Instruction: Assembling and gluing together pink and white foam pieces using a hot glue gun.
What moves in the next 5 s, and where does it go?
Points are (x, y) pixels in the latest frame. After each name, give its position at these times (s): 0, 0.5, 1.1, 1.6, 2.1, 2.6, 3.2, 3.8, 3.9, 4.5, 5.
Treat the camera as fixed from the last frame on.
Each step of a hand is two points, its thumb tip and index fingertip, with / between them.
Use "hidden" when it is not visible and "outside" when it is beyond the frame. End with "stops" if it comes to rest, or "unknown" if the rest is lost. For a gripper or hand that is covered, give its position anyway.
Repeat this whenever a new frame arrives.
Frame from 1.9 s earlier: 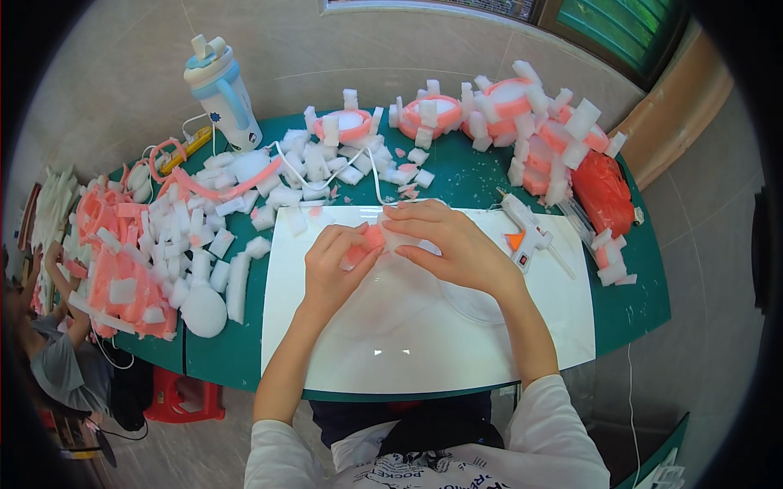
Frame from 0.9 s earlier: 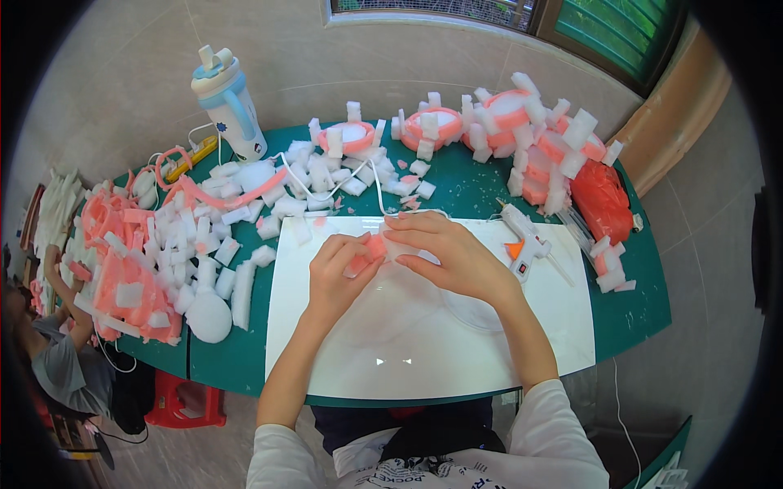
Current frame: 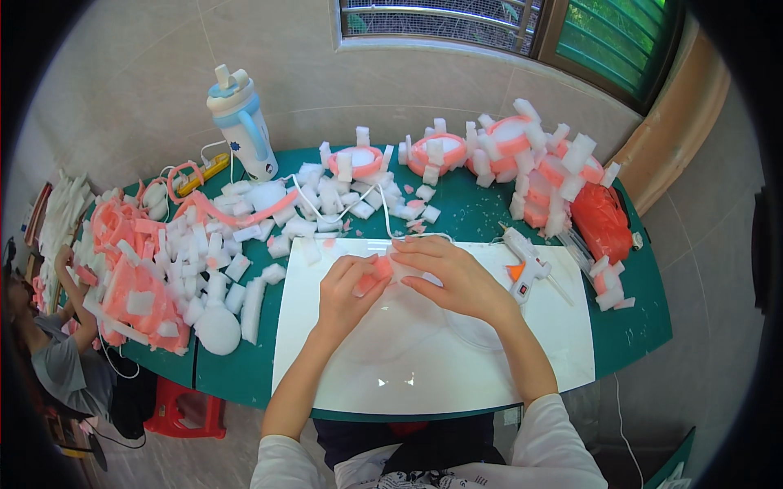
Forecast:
pink foam ring with white disc and blocks: (388, 270) (383, 265) (391, 264) (390, 264) (395, 244) (407, 153) (384, 143) (391, 148) stops
left hand: (384, 281)/(375, 275) (380, 277)/(369, 257) (363, 260)/(353, 247) (354, 255)/(352, 247) (340, 246)/(354, 239) (355, 250)/(363, 244) (360, 247)/(370, 241) (360, 246)/(371, 241) (360, 246)/(370, 242) (369, 242)/(381, 240) (398, 252)/(400, 250)
right hand: (407, 284)/(396, 259) (412, 277)/(400, 249) (466, 216)/(469, 209) (423, 260)/(429, 251) (426, 244)/(424, 241) (434, 167)/(428, 173) (401, 135)/(403, 137) (397, 162)/(400, 167) (397, 168)/(399, 172) (394, 144)/(384, 137) (220, 249)/(209, 241)

